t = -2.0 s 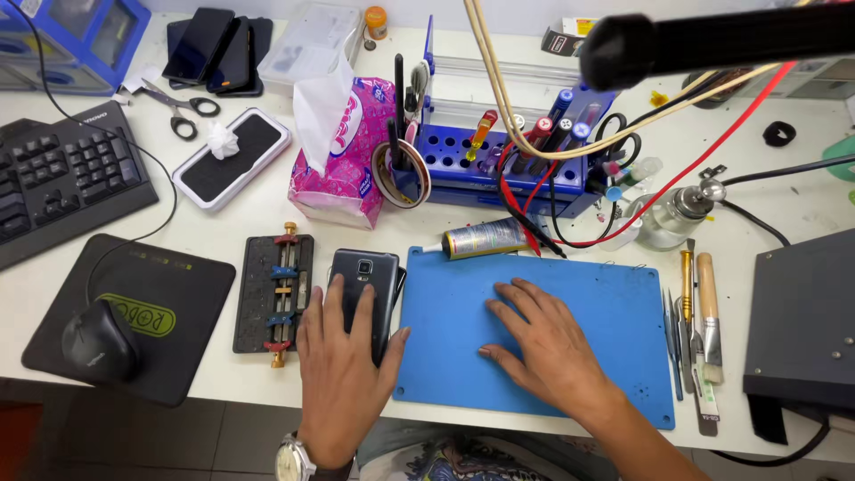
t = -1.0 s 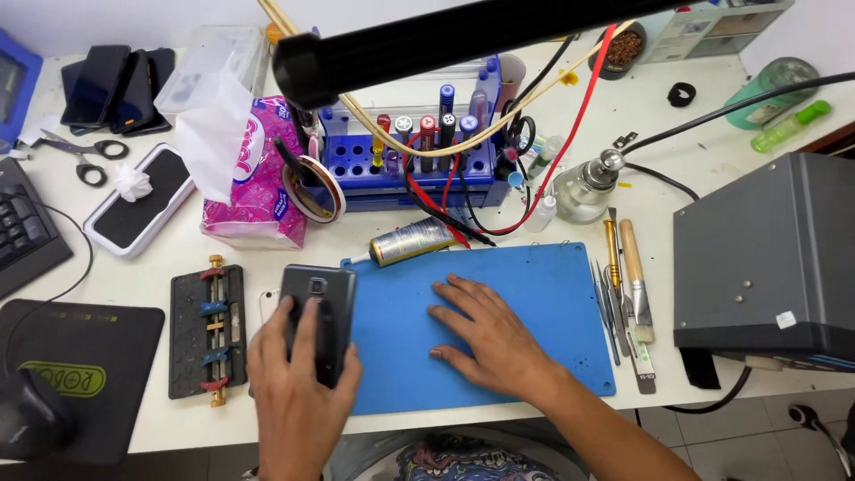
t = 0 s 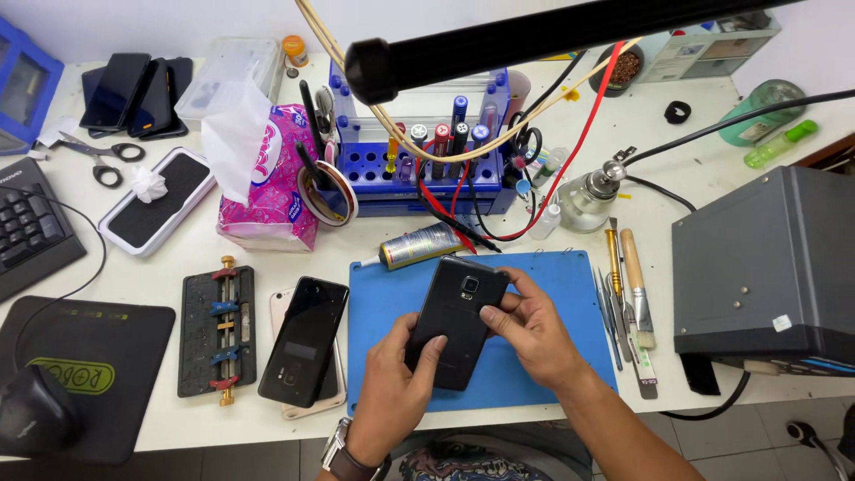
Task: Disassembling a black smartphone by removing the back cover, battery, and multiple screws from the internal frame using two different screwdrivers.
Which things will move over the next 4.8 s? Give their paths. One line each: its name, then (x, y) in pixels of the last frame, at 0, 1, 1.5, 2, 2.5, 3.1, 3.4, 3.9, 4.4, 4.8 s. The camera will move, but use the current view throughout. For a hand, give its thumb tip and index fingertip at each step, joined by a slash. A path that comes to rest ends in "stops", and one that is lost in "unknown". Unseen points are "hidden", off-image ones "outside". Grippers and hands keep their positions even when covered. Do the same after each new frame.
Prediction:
black smartphone: (454, 322) (490, 319) (471, 321) (485, 310) (483, 311) (479, 320) (482, 321) (507, 319) (522, 323) (515, 318)
dark phone back cover: (454, 322) (490, 319) (471, 321) (485, 310) (482, 313) (479, 320) (482, 321) hidden hidden hidden
left hand: (440, 338)/(435, 323) (463, 313)/(461, 309) (442, 324)/(452, 315) (474, 308)/(474, 289) (473, 320)/(472, 305) (477, 321)/(474, 312) (481, 321)/(468, 322) (502, 332)/(508, 323) (537, 377)/(494, 275) (512, 374)/(480, 267)
right hand: (483, 310)/(483, 280) (519, 318)/(530, 283) (505, 293)/(509, 257) (515, 314)/(533, 275) (518, 300)/(536, 281) (505, 284)/(507, 279) (496, 279)/(503, 281) (519, 270)/(532, 290) (587, 269)/(554, 288) (581, 285)/(549, 305)

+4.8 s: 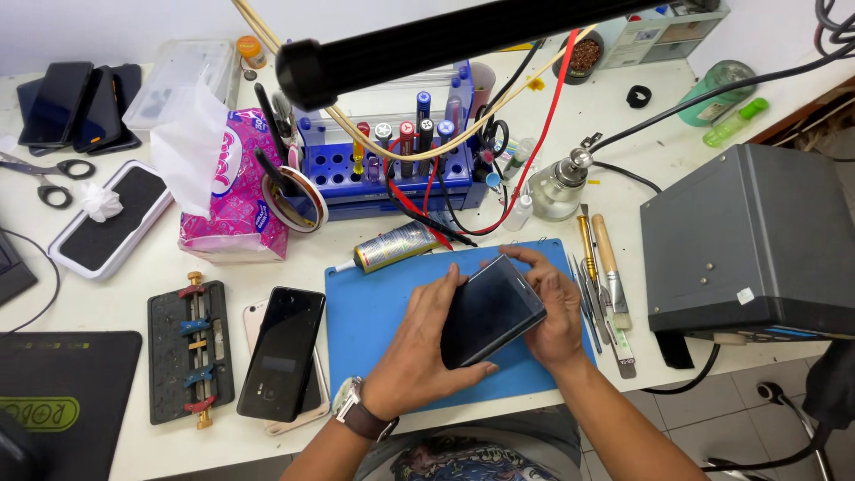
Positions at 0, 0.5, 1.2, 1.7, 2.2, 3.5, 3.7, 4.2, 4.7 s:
black smartphone: (490, 311) (471, 311) (477, 301) (481, 301) (484, 303) (473, 330) (475, 334) (474, 335) (456, 336)
dark phone back cover: hidden hidden hidden hidden (516, 308) (479, 327) (485, 327) (474, 322) (399, 292)
left hand: (492, 367)/(452, 264) (475, 368)/(428, 259) (482, 352)/(465, 262) (486, 349)/(469, 258) (477, 326)/(457, 257) (478, 358)/(454, 287) (489, 392)/(459, 294) (461, 384)/(442, 306) (387, 340)/(370, 290)
right hand: (552, 274)/(523, 296) (518, 291)/(505, 268) (519, 275)/(501, 248) (519, 270)/(504, 250) (517, 261)/(508, 259) (493, 297)/(495, 283) (494, 299)/(499, 290) (493, 296)/(496, 283) (489, 355)/(467, 280)

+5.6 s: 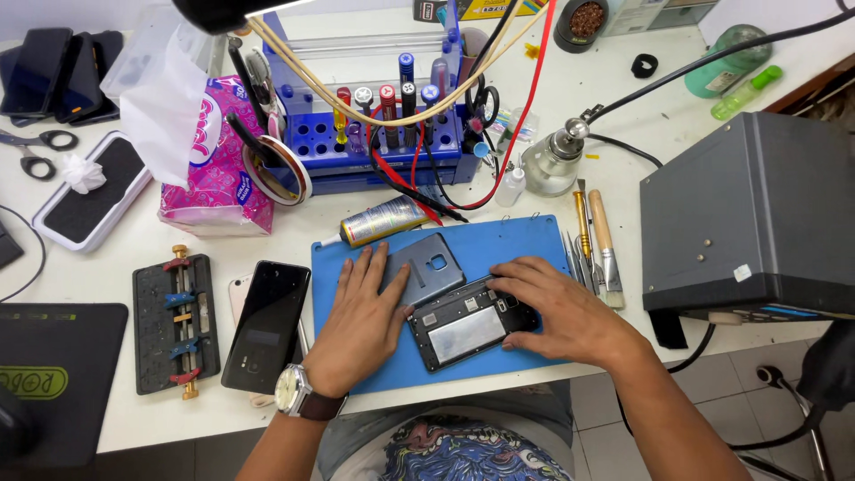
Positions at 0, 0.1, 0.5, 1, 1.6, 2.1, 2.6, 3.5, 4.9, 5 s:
black smartphone: (470, 323) (471, 322) (476, 327) (474, 325) (458, 331) (432, 294) (427, 289) (422, 289) (416, 287) (414, 285)
silver phone battery: (468, 333) (467, 332) (468, 340) (467, 337) (454, 350) (441, 308) (437, 302) (435, 300) (431, 296) (429, 294)
left hand: (407, 308)/(409, 270) (411, 303)/(412, 266) (416, 306)/(414, 267) (406, 295)/(409, 267) (425, 276)/(445, 325) (403, 295)/(426, 273) (402, 290)/(426, 268) (399, 296)/(417, 273) (400, 296)/(416, 282) (397, 296)/(413, 281)
right hand: (500, 343)/(491, 288) (499, 342)/(490, 286) (504, 358)/(490, 299) (505, 350)/(503, 301) (498, 345)/(473, 292) (445, 339)/(450, 288) (439, 332)/(453, 329) (433, 338)/(440, 330) (448, 339)/(447, 329) (444, 341)/(447, 323)

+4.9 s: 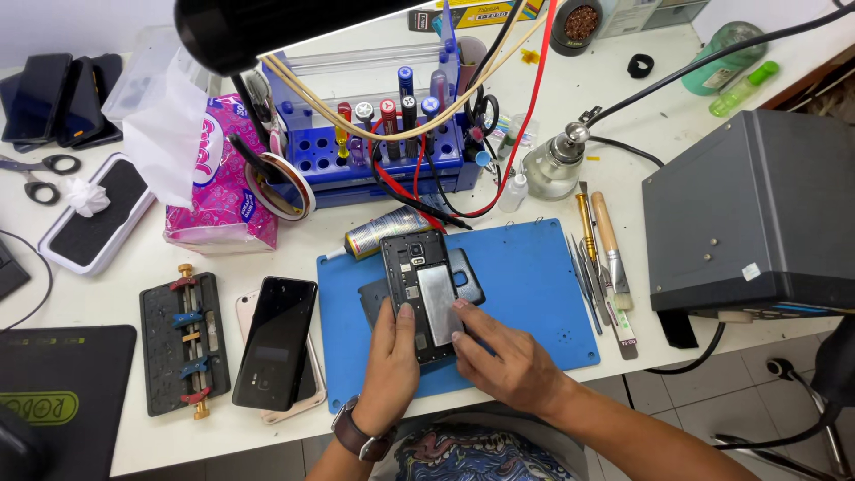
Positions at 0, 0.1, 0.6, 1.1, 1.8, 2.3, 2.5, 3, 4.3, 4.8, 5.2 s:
black smartphone: (423, 297) (422, 295) (423, 286) (410, 281) (422, 301) (438, 312) (436, 318) (431, 315) (453, 347) (452, 338) (452, 338)
silver phone battery: (440, 305) (438, 303) (443, 300) (510, 274) (496, 265) (496, 251) (496, 251) (498, 262) (498, 254) stops
yellow label sticker: hidden hidden hidden (424, 284) (433, 306) (449, 321) (447, 326) (430, 334) (442, 361) stops
left hand: (408, 306)/(423, 291) (406, 306)/(421, 290) (419, 324)/(412, 290) (402, 311)/(401, 276) (402, 312)/(418, 295) (418, 319)/(435, 300) (417, 323)/(434, 303) (451, 360)/(394, 283) (442, 392)/(454, 311) (440, 385)/(443, 305) (439, 392)/(447, 318)
right hand: (458, 347)/(457, 338) (454, 350)/(457, 332) (443, 339)/(457, 292) (515, 315)/(518, 281) (496, 302)/(508, 284) (477, 305)/(477, 267) (470, 311)/(473, 272) (500, 282)/(509, 251) (495, 292)/(484, 278) (492, 288)/(471, 277) (486, 300)/(465, 291)

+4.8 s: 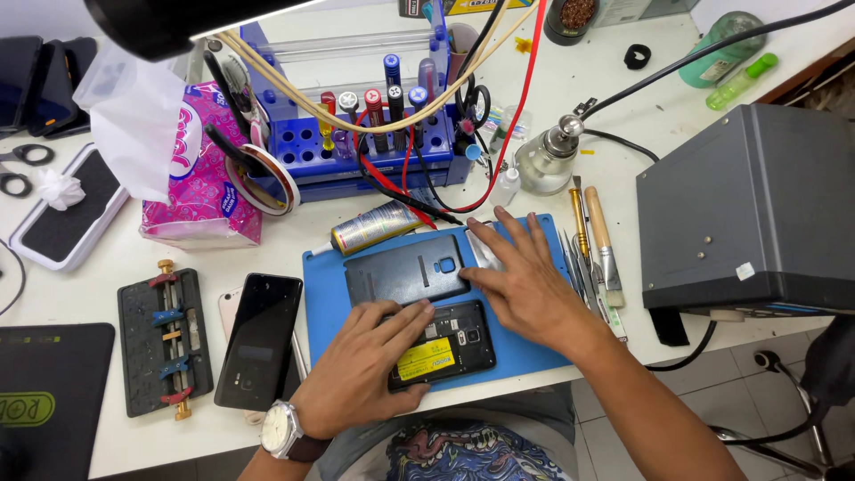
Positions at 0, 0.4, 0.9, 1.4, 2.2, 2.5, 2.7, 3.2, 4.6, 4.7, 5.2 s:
gold screwdriver: (578, 220) (578, 220) (578, 220) (578, 220) (580, 214) (569, 214) (569, 213) (602, 212) (462, 285) (462, 287) (469, 286)
left hand: (427, 385)/(430, 303) (426, 392)/(434, 317) (434, 390)/(445, 316) (439, 384)/(437, 306) (530, 324)/(536, 280) (556, 307)/(566, 272) (542, 301)/(568, 262) (585, 267)/(573, 262) (418, 382)/(399, 308) (420, 384)/(397, 305) (418, 381)/(401, 301)
right hand: (481, 285)/(460, 275) (475, 298)/(454, 288) (471, 299)/(450, 286) (472, 300)/(460, 285) (583, 243)/(581, 234) (570, 232)/(582, 238) (570, 229)/(582, 238) (599, 230)/(604, 235) (447, 315)/(462, 253) (447, 316)/(463, 256) (454, 314)/(473, 250)

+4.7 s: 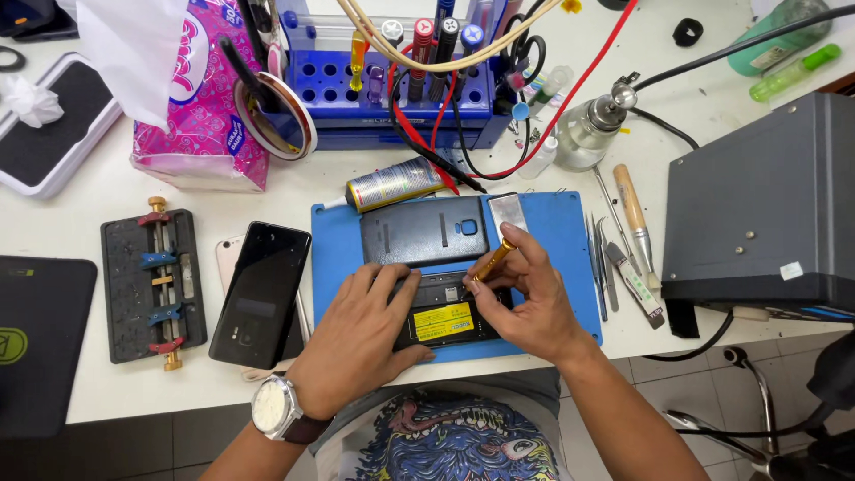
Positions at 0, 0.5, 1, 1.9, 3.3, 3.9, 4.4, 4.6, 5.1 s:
gold screwdriver: (492, 262) (499, 262) (487, 284) (479, 310) (456, 352) (455, 361) (468, 349) (467, 347) (457, 343)
yellow label sticker: (442, 321) (442, 321) (442, 321) (442, 321) (442, 321) (442, 321) (443, 320) (442, 316) (348, 320)
left hand: (432, 357)/(416, 275) (431, 355)/(421, 271) (434, 352)/(424, 278) (424, 343)/(420, 279) (419, 344)/(418, 279) (421, 361)/(414, 279) (425, 331)/(417, 329) (425, 325)/(414, 327) (367, 318)/(354, 335)
right hand: (470, 291)/(499, 229) (478, 290)/(510, 223) (464, 312)/(490, 251) (464, 329)/(487, 273) (457, 354)/(446, 337) (464, 354)/(441, 342) (474, 337)/(454, 316) (472, 335)/(454, 315) (471, 330)/(456, 307)

